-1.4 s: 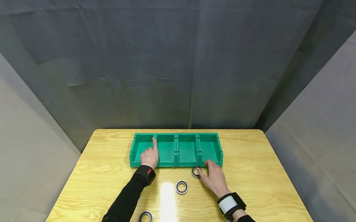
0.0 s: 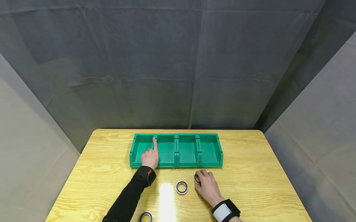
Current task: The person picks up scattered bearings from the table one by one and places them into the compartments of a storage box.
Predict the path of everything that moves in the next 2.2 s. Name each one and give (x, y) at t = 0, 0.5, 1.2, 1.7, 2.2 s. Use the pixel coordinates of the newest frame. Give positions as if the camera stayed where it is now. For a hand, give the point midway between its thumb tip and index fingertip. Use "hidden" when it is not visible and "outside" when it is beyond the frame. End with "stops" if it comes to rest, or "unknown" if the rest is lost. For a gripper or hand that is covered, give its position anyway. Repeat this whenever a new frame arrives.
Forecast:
metal ring bearing with black seal: (199, 179) (202, 182) (206, 177) (210, 165) (210, 152)
right hand: (198, 177) (200, 180) (204, 174) (208, 162) (208, 150)

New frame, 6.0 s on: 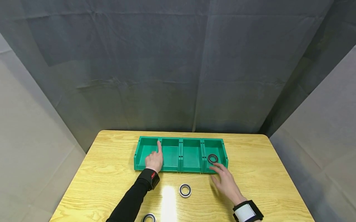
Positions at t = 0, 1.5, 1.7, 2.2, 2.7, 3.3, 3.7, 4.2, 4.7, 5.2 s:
right hand: (211, 171) (188, 189) (186, 189) (183, 190) (182, 190) (181, 190) (181, 191) (183, 192) (184, 193) (185, 189)

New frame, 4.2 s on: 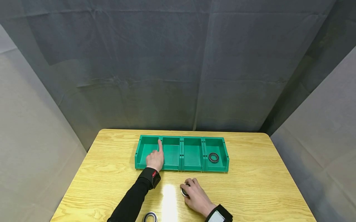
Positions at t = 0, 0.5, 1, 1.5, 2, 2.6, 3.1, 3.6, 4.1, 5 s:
metal ring bearing with black seal: (186, 191) (188, 191) (189, 188) (194, 177) (197, 165) (195, 152) (193, 146) (190, 147) (190, 153) (188, 157)
right hand: (184, 191) (185, 192) (186, 188) (191, 177) (193, 165) (192, 152) (190, 145) (187, 147) (189, 153) (188, 156)

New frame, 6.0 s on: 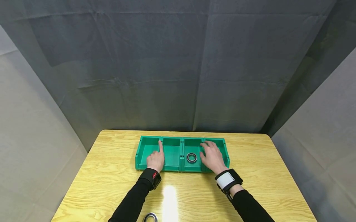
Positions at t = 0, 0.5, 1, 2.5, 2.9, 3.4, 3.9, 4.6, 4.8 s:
metal ring bearing with black seal: (150, 219) (150, 219) (150, 219) (150, 219) (152, 217) (154, 215) (154, 211) (157, 202) (158, 195)
left hand: (162, 147) (162, 147) (162, 147) (172, 210) outside (164, 220) (164, 217) (164, 203) (165, 196)
right hand: (201, 147) (223, 144) (224, 145) stops

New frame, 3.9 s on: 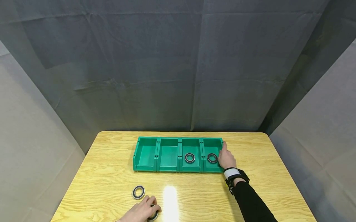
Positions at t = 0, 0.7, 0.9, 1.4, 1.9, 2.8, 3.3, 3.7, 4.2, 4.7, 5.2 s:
metal ring bearing with black seal: (152, 212) (155, 203) (156, 196) (157, 179) (160, 167) (167, 153) (169, 149) (172, 144) (173, 149) (174, 157) (173, 157)
left hand: (162, 218) (162, 203) (163, 197) (164, 180) (166, 168) (172, 153) (173, 152) (175, 147) (177, 149) (175, 154) (175, 154)

